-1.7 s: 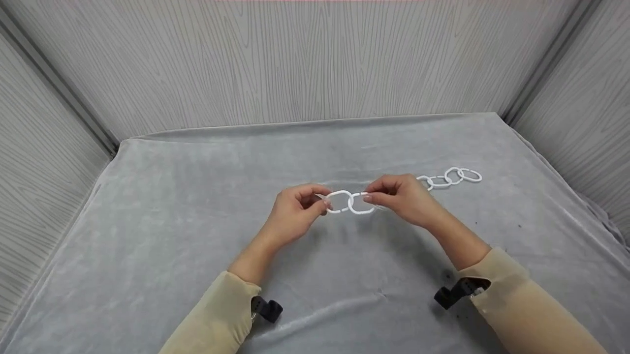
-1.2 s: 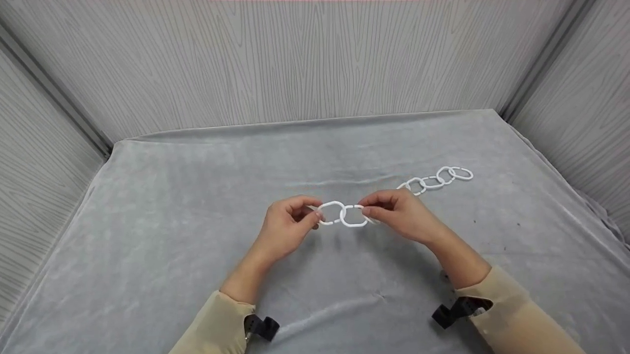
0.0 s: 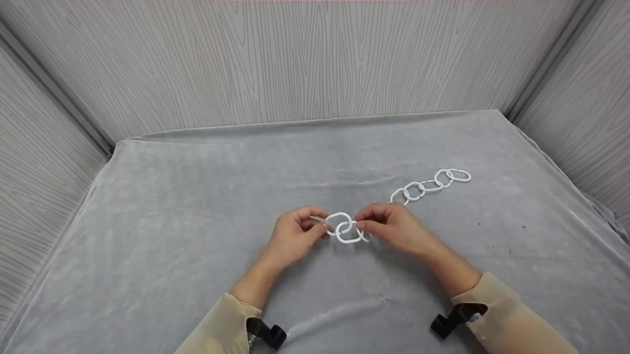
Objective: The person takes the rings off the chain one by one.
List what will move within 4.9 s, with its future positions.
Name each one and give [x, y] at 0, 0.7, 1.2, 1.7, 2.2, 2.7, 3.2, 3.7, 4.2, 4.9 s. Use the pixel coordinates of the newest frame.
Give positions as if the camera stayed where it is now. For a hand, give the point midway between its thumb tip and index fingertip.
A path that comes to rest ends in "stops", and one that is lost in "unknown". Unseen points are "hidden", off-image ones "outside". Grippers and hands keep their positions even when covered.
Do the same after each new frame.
white plastic ring: [339, 223] [341, 223] [343, 217] [344, 218] [347, 216] stops
left hand: [324, 218] [327, 217] [330, 212] [332, 210] [335, 210] stops

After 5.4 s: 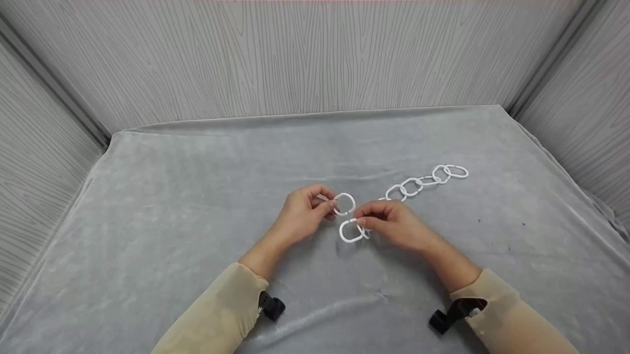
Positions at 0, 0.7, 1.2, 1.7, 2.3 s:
white plastic ring: [344, 204] [324, 190] [301, 182] [277, 176] [264, 175]
left hand: [332, 198] [311, 187] [288, 178] [265, 172] [253, 170]

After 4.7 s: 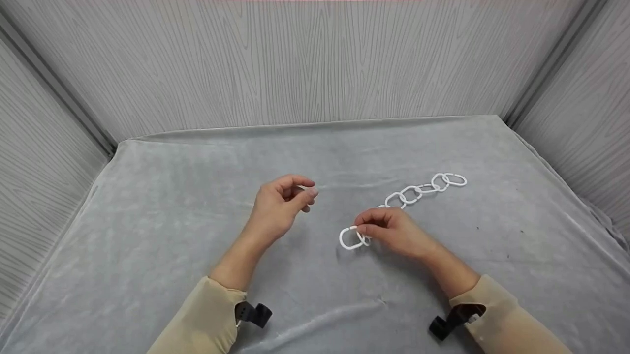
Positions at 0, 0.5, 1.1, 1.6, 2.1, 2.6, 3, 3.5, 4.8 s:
white plastic ring: [351, 237] [351, 237] [351, 235] [351, 232] [349, 230] [348, 229] stops
left hand: [313, 185] [329, 202] [334, 216] [340, 224] [339, 225] [336, 224] [332, 222] stops
right hand: [352, 225] [351, 224] [352, 222] [353, 219] [353, 218] [356, 215] [360, 215] stops

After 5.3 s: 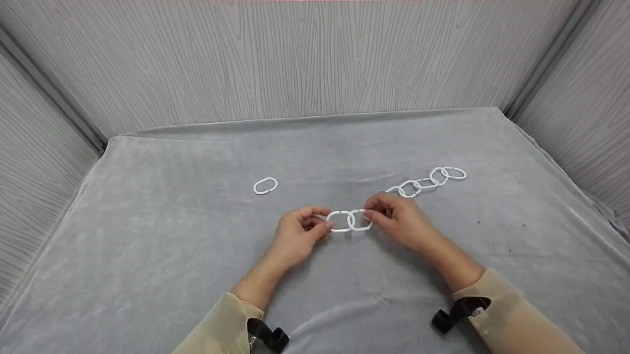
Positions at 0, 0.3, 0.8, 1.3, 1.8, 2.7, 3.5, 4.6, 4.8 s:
left hand: [328, 216] [327, 215] [327, 213] [326, 213] [329, 210] [335, 203] [341, 203] stops

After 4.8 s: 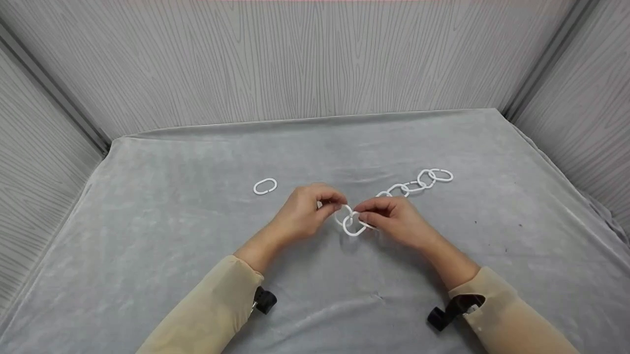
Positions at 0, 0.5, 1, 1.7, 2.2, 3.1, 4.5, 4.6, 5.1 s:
white plastic ring: [343, 216] [342, 216] [342, 216] [342, 216] [336, 208] [271, 170] [235, 190] stops
left hand: [338, 201] [338, 201] [337, 202] [338, 201] [330, 194] [258, 159] [222, 179] stops

